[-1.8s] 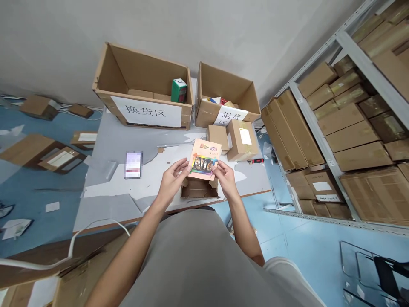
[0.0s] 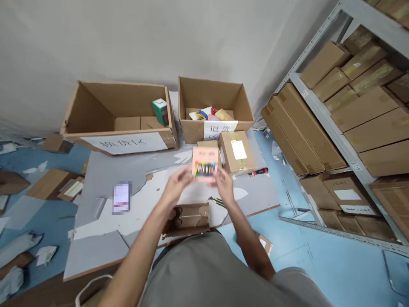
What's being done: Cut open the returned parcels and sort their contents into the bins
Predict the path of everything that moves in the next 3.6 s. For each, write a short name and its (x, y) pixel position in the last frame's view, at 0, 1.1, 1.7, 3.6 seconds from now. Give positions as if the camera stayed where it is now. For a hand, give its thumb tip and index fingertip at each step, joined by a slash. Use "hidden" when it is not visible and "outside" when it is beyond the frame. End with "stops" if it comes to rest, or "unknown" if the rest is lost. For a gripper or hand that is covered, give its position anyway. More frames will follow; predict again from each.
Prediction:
opened cardboard box: (189, 218) (189, 218) (189, 218) (203, 237)
white foam wrapping sheet: hidden (195, 199) (184, 213) (208, 230)
left hand: (197, 174)/(193, 164) (194, 206)/(191, 198) (178, 209)/(181, 199) unknown
right hand: (213, 169)/(212, 163) (199, 208)/(200, 203) (201, 209)/(207, 198) (225, 252)/(223, 244)

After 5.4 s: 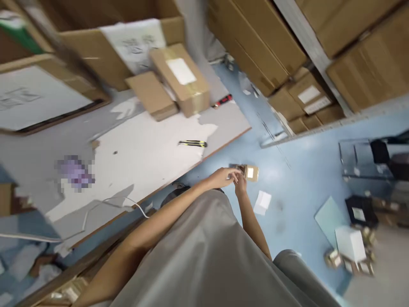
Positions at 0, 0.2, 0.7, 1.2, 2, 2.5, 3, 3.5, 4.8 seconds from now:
small flat cardboard parcel: (152, 96) (152, 96) (152, 96) (148, 93) (137, 151) (148, 162) (141, 156) (138, 148) (128, 159)
left hand: (231, 180)/(241, 176) (193, 169)/(198, 160) (135, 154)/(138, 150) (161, 116)/(151, 109) (153, 173)/(147, 171) (133, 179)/(137, 178) (136, 173)/(128, 168) (119, 155)/(119, 155) (116, 171)/(114, 179)
right hand: (232, 164)/(230, 165) (213, 151)/(212, 152) (161, 120)/(167, 118) unknown

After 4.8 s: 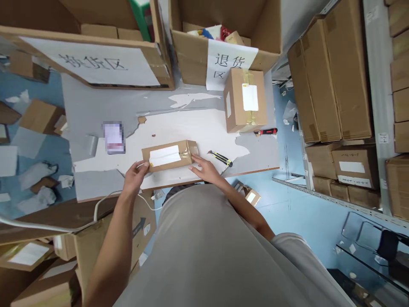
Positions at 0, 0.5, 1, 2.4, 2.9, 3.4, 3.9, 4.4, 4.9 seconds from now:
small flat cardboard parcel: (169, 156) (176, 157) (176, 157) (173, 159) (174, 159) (177, 160) stops
large cardboard parcel with yellow tape: (246, 101) (246, 101) (229, 99) (226, 96) stops
yellow and black utility knife: (220, 158) (220, 158) (220, 158) (164, 168) (160, 170) (196, 161) (222, 156) (208, 156) (205, 158)
left hand: (153, 160)/(147, 163) (221, 128)/(211, 114) (227, 126)/(221, 116) (166, 172)/(164, 166) (168, 172)/(165, 166) (166, 170)/(163, 164) (164, 171)/(160, 166) stops
right hand: (187, 168)/(186, 157) (263, 121)/(267, 121) (243, 121)/(246, 118) (176, 167)/(173, 161) (171, 166)/(171, 165) (204, 156)/(201, 158) (226, 156)/(220, 152) (217, 154)/(208, 155) (211, 157)/(205, 157)

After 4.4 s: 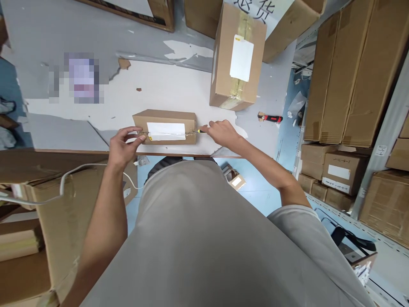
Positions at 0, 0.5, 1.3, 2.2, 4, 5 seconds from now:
small flat cardboard parcel: (166, 127) (165, 127) (167, 123) (195, 125) (188, 124) (190, 126)
yellow and black utility knife: (201, 130) (197, 131) (208, 133) (212, 139) (219, 128) (213, 139)
left hand: (145, 137)/(140, 130) (144, 136)/(140, 131) (148, 128)/(140, 123) (191, 147)/(177, 108) (173, 115)/(174, 114) (204, 135)/(207, 126)
right hand: (212, 130)/(202, 129) (205, 133)/(197, 131) (203, 134)/(202, 133) (206, 141)/(206, 133) (217, 129)/(222, 120) (209, 144)/(211, 134)

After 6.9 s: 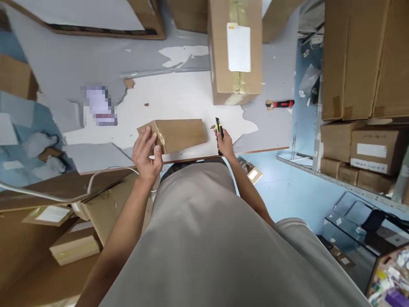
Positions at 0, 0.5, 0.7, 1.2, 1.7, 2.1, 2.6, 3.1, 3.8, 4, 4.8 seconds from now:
small flat cardboard parcel: (176, 136) (189, 138) (190, 140) (191, 136) (189, 137) (192, 138) (188, 134) (184, 133) (191, 135) stops
yellow and black utility knife: (219, 130) (215, 129) (213, 129) (180, 145) (174, 143) (215, 145) (250, 152) (217, 131) (210, 134) (186, 148) (177, 147)
left hand: (158, 142)/(160, 137) (170, 145)/(165, 137) (175, 147)/(170, 138) (174, 145)/(171, 134) (173, 143)/(171, 133) (175, 141)/(173, 132) (168, 134)/(165, 127) (159, 136)/(157, 129) (169, 129)/(171, 128) (170, 128)/(172, 127) (173, 129)/(173, 127)

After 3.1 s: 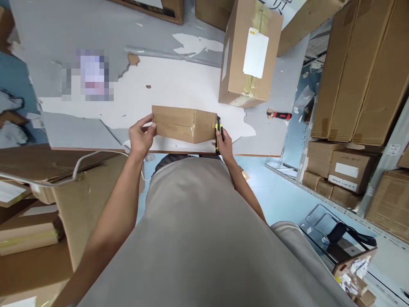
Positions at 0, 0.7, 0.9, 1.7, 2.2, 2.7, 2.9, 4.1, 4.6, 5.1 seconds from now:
small flat cardboard parcel: (185, 125) (193, 128) (196, 128) (195, 127) (195, 129) (190, 125) (190, 125) (193, 125) (191, 126) (189, 126)
yellow and black utility knife: (219, 130) (213, 130) (188, 140) (177, 137) (182, 155) (221, 136) (218, 134) (236, 134) (244, 132) (244, 132)
left hand: (159, 123)/(156, 115) (172, 117)/(174, 117) (174, 117)/(175, 116) (176, 118)/(176, 117) (174, 119)/(175, 118) (206, 131)/(210, 122) (209, 132)/(213, 123) stops
right hand: (218, 130)/(215, 126) (213, 136)/(213, 123) (188, 143)/(187, 129) (180, 145)/(182, 132) (186, 161)/(187, 152) (220, 140)/(220, 130) (218, 138)/(217, 128) (235, 137)/(234, 129) (215, 139)/(213, 123) (209, 138)/(213, 137)

